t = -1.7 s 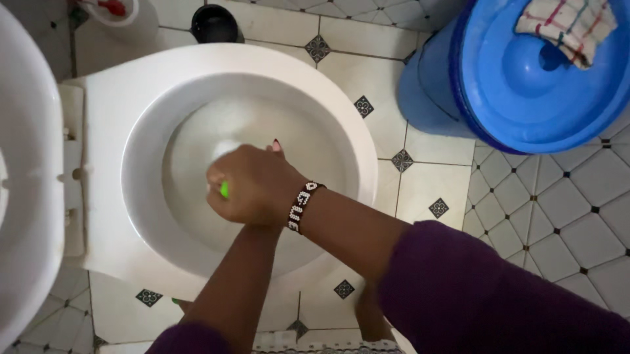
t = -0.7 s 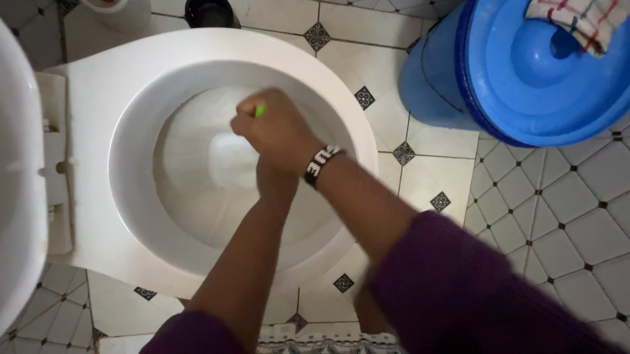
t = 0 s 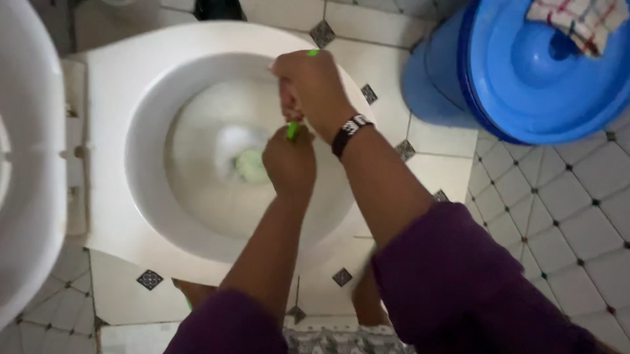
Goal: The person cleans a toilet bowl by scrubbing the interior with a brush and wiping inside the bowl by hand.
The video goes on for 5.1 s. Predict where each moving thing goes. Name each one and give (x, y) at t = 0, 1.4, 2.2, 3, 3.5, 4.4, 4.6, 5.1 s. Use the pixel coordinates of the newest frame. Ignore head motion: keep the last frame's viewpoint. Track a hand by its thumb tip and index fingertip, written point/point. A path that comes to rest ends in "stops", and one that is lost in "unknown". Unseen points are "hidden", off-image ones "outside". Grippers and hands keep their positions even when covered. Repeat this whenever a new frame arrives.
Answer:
green toilet brush: (291, 130) (255, 178) (251, 198) (245, 204) (249, 201) (256, 210) (254, 197) (255, 188)
left hand: (301, 137)/(297, 139) (210, 179)/(223, 158) (248, 168)/(260, 177) (239, 174)/(245, 176) (237, 167)/(245, 170) (238, 176)/(251, 184) (245, 163)/(255, 167) (259, 178)/(263, 171)
right hand: (271, 87)/(269, 98) (249, 182)/(251, 189) (239, 215)/(239, 216) (251, 221)/(248, 182) (263, 214)/(257, 185) (271, 243)/(261, 204) (254, 207)/(256, 200) (256, 218)/(259, 211)

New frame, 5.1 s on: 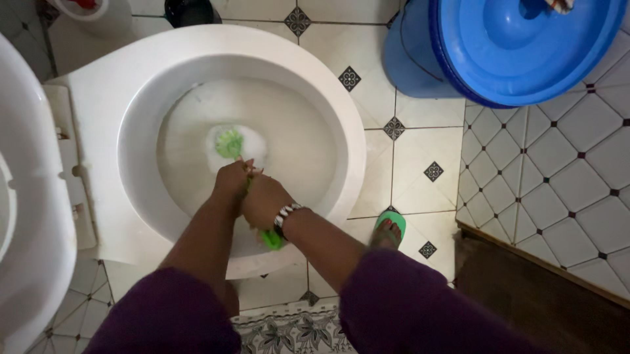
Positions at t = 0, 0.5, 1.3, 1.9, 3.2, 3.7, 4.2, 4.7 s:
green toilet brush: (248, 185) (228, 210) (261, 195) (240, 212) (226, 201) (247, 192) (269, 190) (245, 200)
left hand: (250, 174)/(254, 167) (228, 200)/(234, 195) (251, 148)/(260, 162) (229, 172)/(236, 179) (226, 172)/(233, 171) (260, 186)/(240, 176) (267, 175)/(261, 171) (256, 181)/(235, 177)
right hand: (252, 214)/(254, 206) (255, 247)/(250, 221) (269, 230)/(266, 185) (245, 244)/(228, 201) (222, 237)/(228, 214) (248, 220)/(249, 215) (272, 222)/(268, 188) (255, 225)/(254, 203)

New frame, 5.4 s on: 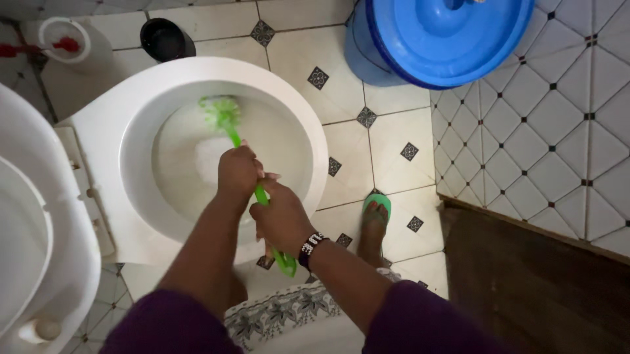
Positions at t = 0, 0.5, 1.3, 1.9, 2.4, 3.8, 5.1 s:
green toilet brush: (256, 185) (251, 188) (257, 188) (231, 189) (226, 198) (258, 173) (268, 184)
left hand: (254, 165)/(252, 166) (247, 162)/(243, 170) (255, 170)/(249, 172) (234, 174)/(226, 175) (231, 180)/(226, 184) (267, 167)/(262, 161) (287, 176)/(281, 173)
right hand: (254, 214)/(251, 187) (251, 214)/(248, 196) (249, 213)/(250, 186) (227, 194)/(225, 192) (227, 217)/(221, 194) (237, 193)/(235, 189) (257, 193)/(254, 194)

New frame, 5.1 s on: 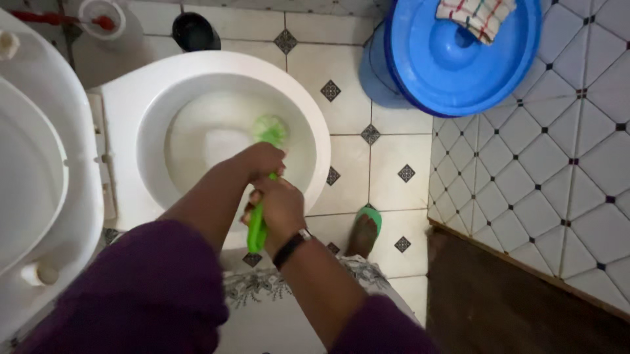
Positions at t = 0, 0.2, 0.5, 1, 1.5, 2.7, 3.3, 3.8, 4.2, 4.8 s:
green toilet brush: (268, 183) (275, 192) (244, 179) (224, 165) (192, 183) (207, 182) (183, 195) (171, 178) (211, 182) (184, 177)
left hand: (285, 179)/(280, 176) (280, 185)/(282, 178) (227, 154)/(223, 161) (199, 166)/(198, 138) (217, 174)/(209, 162) (219, 166)/(205, 173) (168, 192)/(168, 181) (190, 128)/(189, 134) (223, 138)/(225, 142) (188, 130)/(183, 139)
right hand: (259, 187)/(256, 187) (262, 192)/(259, 194) (239, 183)/(243, 186) (213, 168)/(214, 168) (163, 160)/(163, 173) (190, 198)/(202, 192) (191, 264)/(195, 223) (140, 206)/(157, 168) (177, 208)/(206, 170) (163, 191)/(182, 153)

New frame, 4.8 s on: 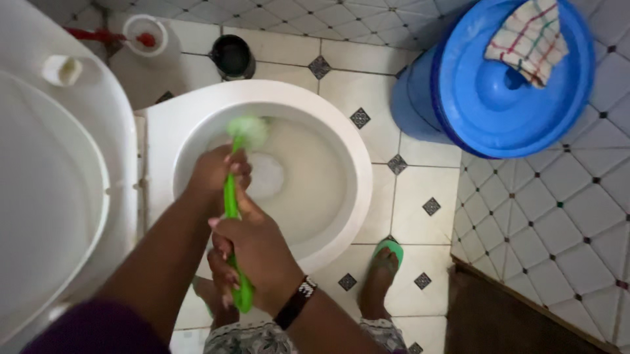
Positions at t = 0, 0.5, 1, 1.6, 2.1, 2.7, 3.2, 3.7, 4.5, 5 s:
green toilet brush: (231, 203) (257, 201) (275, 193) (309, 215) (300, 219) (301, 183) (286, 168) (268, 164) (272, 172) (295, 155)
left hand: (234, 152)/(230, 161) (258, 156)/(261, 155) (289, 161)/(285, 163) (322, 188)/(320, 191) (316, 190)/(316, 195) (310, 165)/(311, 169) (303, 158)/(312, 162) (309, 159)/(298, 141) (310, 171)/(314, 184) (305, 168)/(307, 185)
right hand: (222, 224)/(237, 181) (247, 221)/(259, 171) (260, 210)/(275, 177) (295, 218)/(309, 195) (290, 222)/(303, 204) (293, 195)/(300, 182) (274, 159)/(270, 173) (193, 150)/(211, 140) (218, 139)/(239, 152) (235, 98)/(251, 121)

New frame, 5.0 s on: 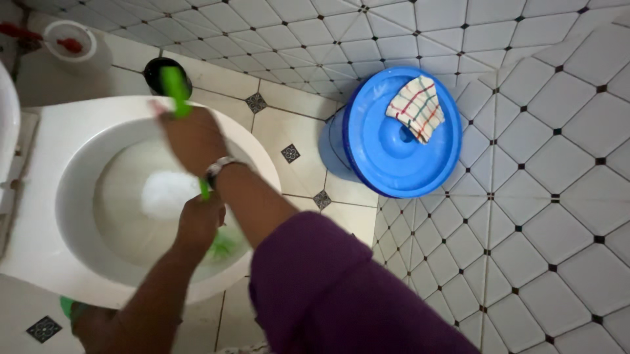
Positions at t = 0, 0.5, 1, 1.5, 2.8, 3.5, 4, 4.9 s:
green toilet brush: (203, 182) (189, 195) (190, 195) (196, 198) (228, 225) (224, 204) (222, 209) (226, 217)
left hand: (217, 198)/(219, 216) (212, 211)/(210, 229) (227, 206)/(223, 224) (223, 214)/(217, 233) (234, 234)/(223, 242) (226, 215)/(229, 223) (220, 219)/(221, 229) (232, 224)/(227, 232)
right hand: (133, 116)/(152, 142) (123, 146)/(143, 163) (150, 141)/(165, 161) (168, 141)/(178, 168) (261, 160)/(249, 172) (215, 132)/(219, 159) (223, 141)/(220, 160) (234, 152)/(235, 174)

